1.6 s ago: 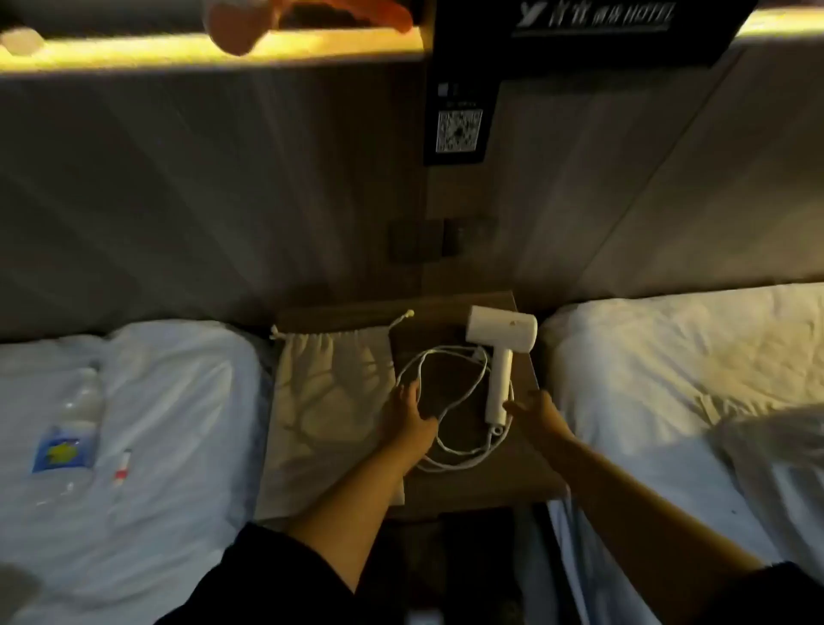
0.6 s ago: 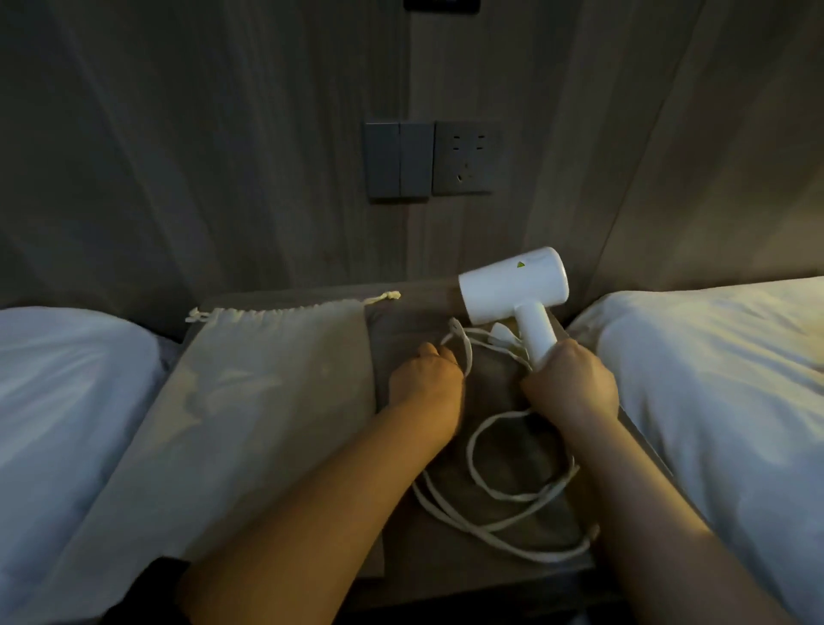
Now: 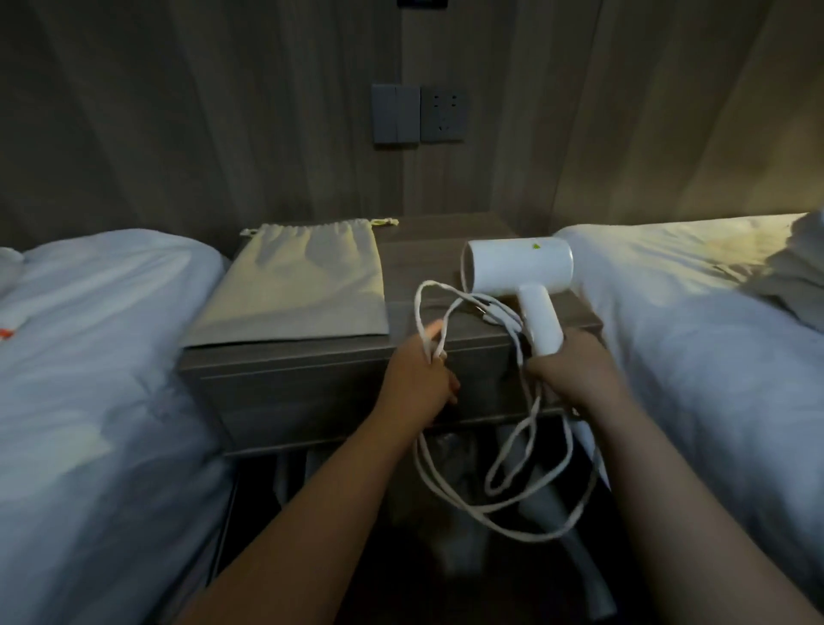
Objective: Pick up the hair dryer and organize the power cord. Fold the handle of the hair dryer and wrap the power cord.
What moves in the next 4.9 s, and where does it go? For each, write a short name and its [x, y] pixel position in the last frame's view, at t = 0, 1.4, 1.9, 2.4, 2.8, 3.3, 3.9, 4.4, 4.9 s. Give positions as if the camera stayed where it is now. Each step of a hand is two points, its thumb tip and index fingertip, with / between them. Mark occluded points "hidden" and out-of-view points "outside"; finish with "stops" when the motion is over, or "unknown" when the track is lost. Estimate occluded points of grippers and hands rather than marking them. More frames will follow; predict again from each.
white hair dryer with power cord: [530, 289] [447, 420] [420, 414] [409, 401] [393, 366] [421, 384] [450, 408] [442, 390] [437, 400]
left hand: [440, 358]/[451, 321] [419, 421]/[414, 371] [411, 420]/[389, 359] [397, 413]/[379, 358] [380, 371]/[355, 338] [414, 390]/[378, 345] [437, 412]/[412, 358] [429, 388]/[402, 359] [408, 376]/[395, 371]
right hand: [524, 365]/[543, 346] [539, 425]/[523, 419] [609, 388]/[592, 388] [671, 361]/[660, 368] [636, 367]/[635, 373] [573, 440]/[579, 448] [512, 423]/[548, 451] [506, 396]/[525, 442] [505, 400]/[528, 444]

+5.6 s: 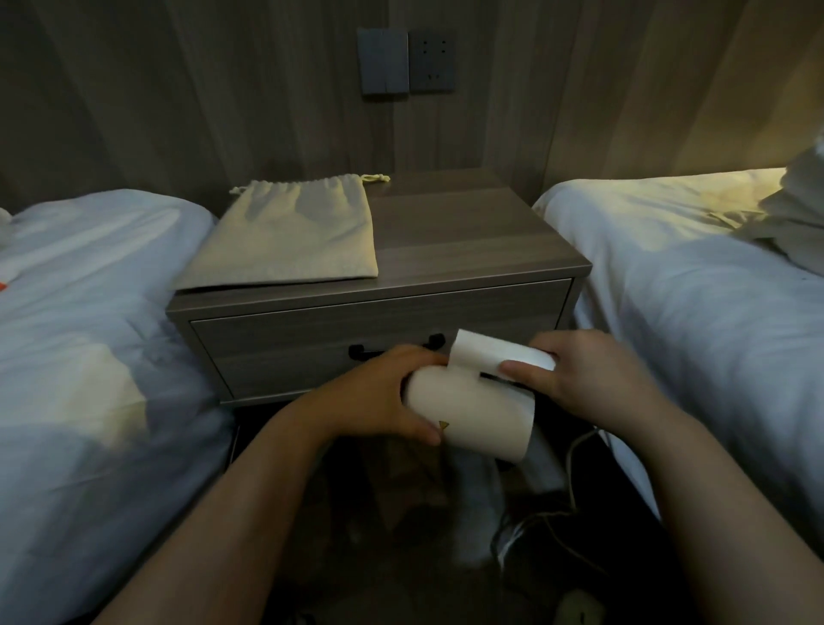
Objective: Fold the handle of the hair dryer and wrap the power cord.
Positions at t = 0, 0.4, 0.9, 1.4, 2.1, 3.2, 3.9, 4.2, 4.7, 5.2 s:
white hair dryer with power cord: [479, 393] [465, 380] [442, 313] [426, 253] [445, 309] [458, 387] [450, 314] [423, 286] [398, 269] [428, 292]
left hand: [443, 435]/[460, 357] [430, 403]/[438, 349] [391, 319]/[409, 313] [384, 270]/[402, 274] [423, 336]/[404, 288] [403, 394]/[426, 349] [387, 347]/[415, 309] [380, 313]/[389, 291] [384, 302]/[360, 275] [415, 333]/[390, 276]
right hand: [499, 357]/[530, 367] [504, 333]/[524, 365] [571, 249]/[535, 272] [465, 322]/[457, 329] [462, 346]/[506, 340] [499, 353]/[505, 343] [494, 333]/[472, 315] [463, 349]/[451, 353] [441, 352]/[452, 389] [468, 387]/[458, 388]

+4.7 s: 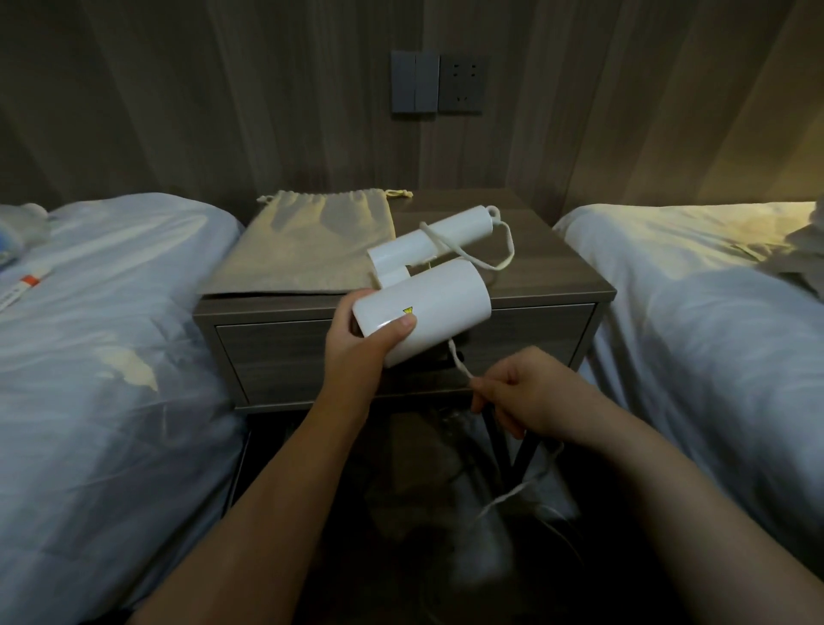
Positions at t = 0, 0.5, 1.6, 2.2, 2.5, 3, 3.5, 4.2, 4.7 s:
white hair dryer with power cord: [426, 287] [456, 311] [489, 426] [483, 345] [460, 306] [473, 302] [438, 280] [484, 334] [501, 405]
left hand: [411, 319]/[388, 291] [440, 352]/[418, 294] [444, 435]/[470, 374] [433, 372]/[450, 332] [419, 320]/[424, 309] [448, 321]/[435, 303] [432, 315]/[394, 276] [469, 391]/[457, 316] [466, 434]/[478, 366]
right hand: [465, 372]/[475, 411] [492, 409]/[482, 410] [518, 382]/[531, 374] [515, 338]/[506, 338] [479, 371]/[467, 346] [479, 331]/[459, 352] [475, 360]/[461, 383] [523, 400]/[545, 417] [534, 372]/[540, 361]

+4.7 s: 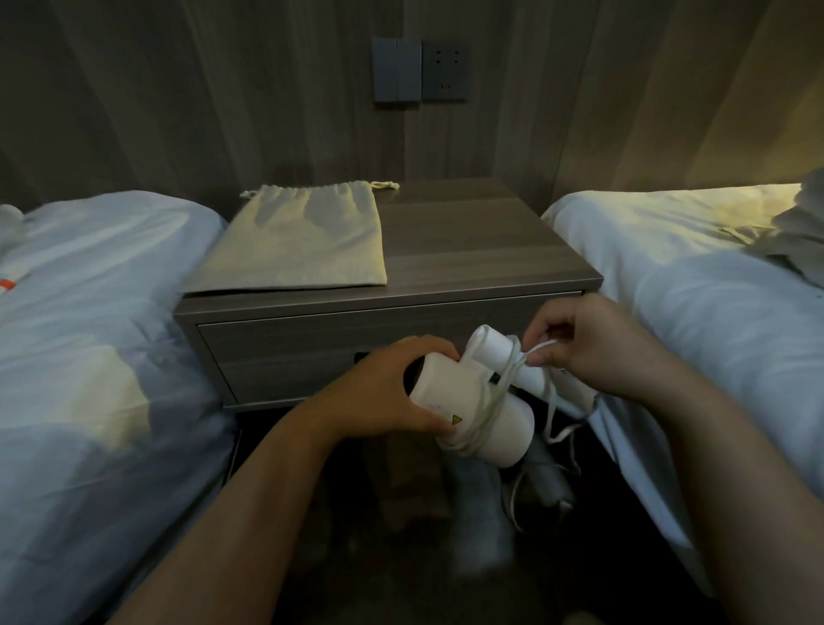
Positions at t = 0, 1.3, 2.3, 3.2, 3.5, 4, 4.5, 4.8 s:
white hair dryer with power cord: [487, 396] [443, 290] [429, 336] [453, 320] [453, 322] [434, 293] [424, 285] [441, 329]
left hand: [453, 426]/[463, 357] [430, 319]/[409, 298] [376, 289]/[389, 298] [450, 322]/[398, 267] [480, 376]/[402, 274] [456, 352]/[397, 251] [438, 355]/[398, 244] [434, 395]/[433, 279]
right hand: [520, 362]/[524, 350] [469, 358]/[442, 321] [455, 348]/[437, 339] [472, 326]/[451, 329] [463, 325]/[460, 344] [481, 318]/[479, 359] [473, 382]/[463, 383] [482, 377]/[444, 372]

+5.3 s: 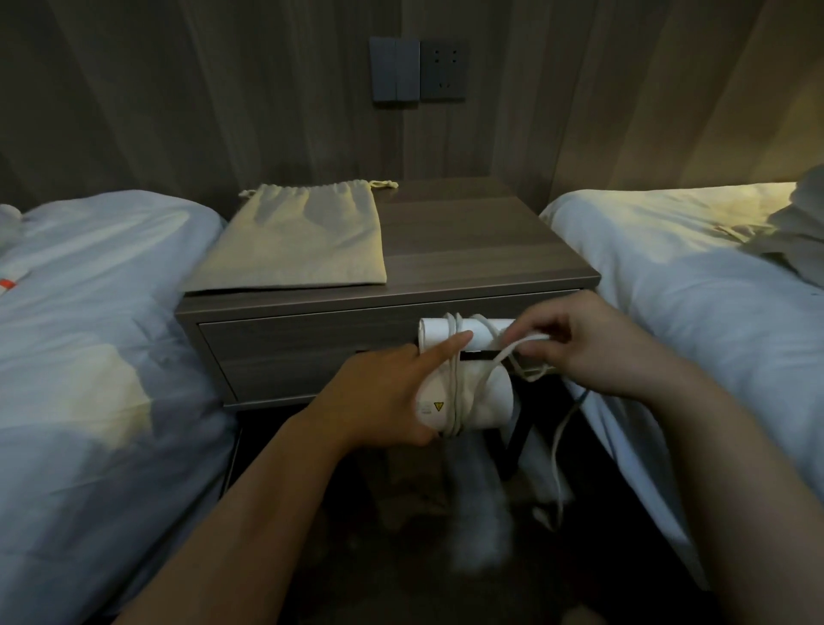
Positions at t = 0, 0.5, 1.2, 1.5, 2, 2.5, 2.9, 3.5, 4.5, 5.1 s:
white hair dryer with power cord: [469, 374] [497, 395] [489, 416] [488, 378] [446, 302] [448, 305] [453, 310] [455, 305] [477, 370] [499, 389]
left hand: [442, 426]/[470, 321] [472, 443]/[512, 354] [453, 464]/[490, 376] [459, 423]/[478, 336] [443, 340]/[413, 271] [437, 322]/[421, 272] [450, 339]/[417, 268] [466, 369]/[434, 267] [463, 422]/[486, 331] [474, 451]/[513, 368]
right hand: [509, 352]/[498, 349] [502, 335]/[532, 327] [564, 340]/[562, 335] [535, 359]/[536, 355] [499, 315]/[472, 332] [471, 335]/[468, 347] [478, 341]/[473, 365] [507, 365]/[522, 395] [513, 343]/[536, 349] [516, 329]/[539, 332]

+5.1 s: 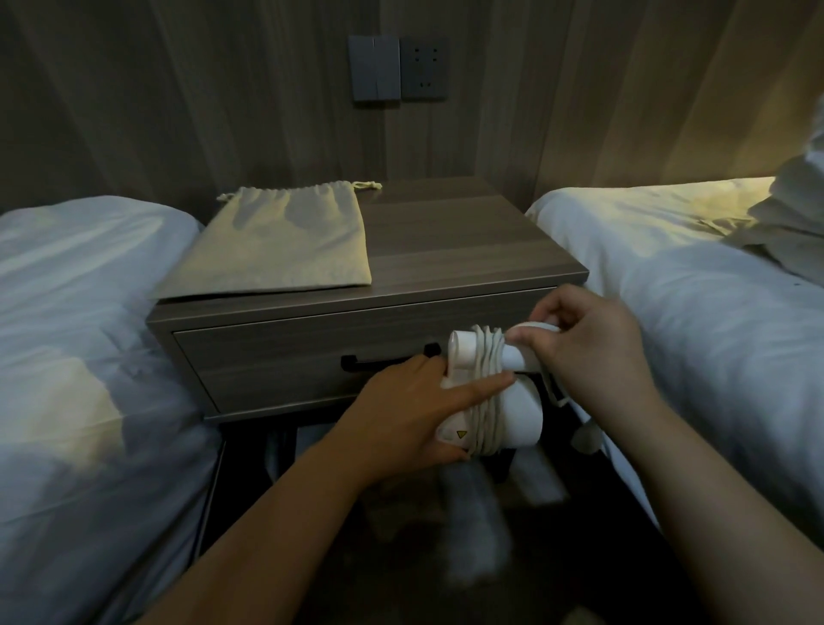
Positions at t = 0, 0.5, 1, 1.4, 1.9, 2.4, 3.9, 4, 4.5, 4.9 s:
white hair dryer with power cord: [491, 390] [456, 365] [467, 373] [478, 368] [478, 363] [464, 332] [465, 320] [472, 325] [480, 312] [458, 204]
left hand: [467, 455]/[505, 368] [445, 420]/[452, 339] [457, 430]/[461, 342] [473, 428]/[469, 333] [478, 426]/[473, 329] [463, 382]/[442, 297] [487, 386]/[456, 280] [489, 394]/[463, 288] [499, 382]/[425, 242] [413, 251]/[381, 199]
right hand: [506, 327]/[530, 329] [538, 351]/[549, 366] [540, 299]/[539, 312] [524, 314]/[526, 309] [543, 335]/[529, 342] [523, 323]/[512, 306] [495, 298]/[478, 316] [489, 308]/[480, 312] [499, 297]/[498, 310] [489, 179]/[476, 200]

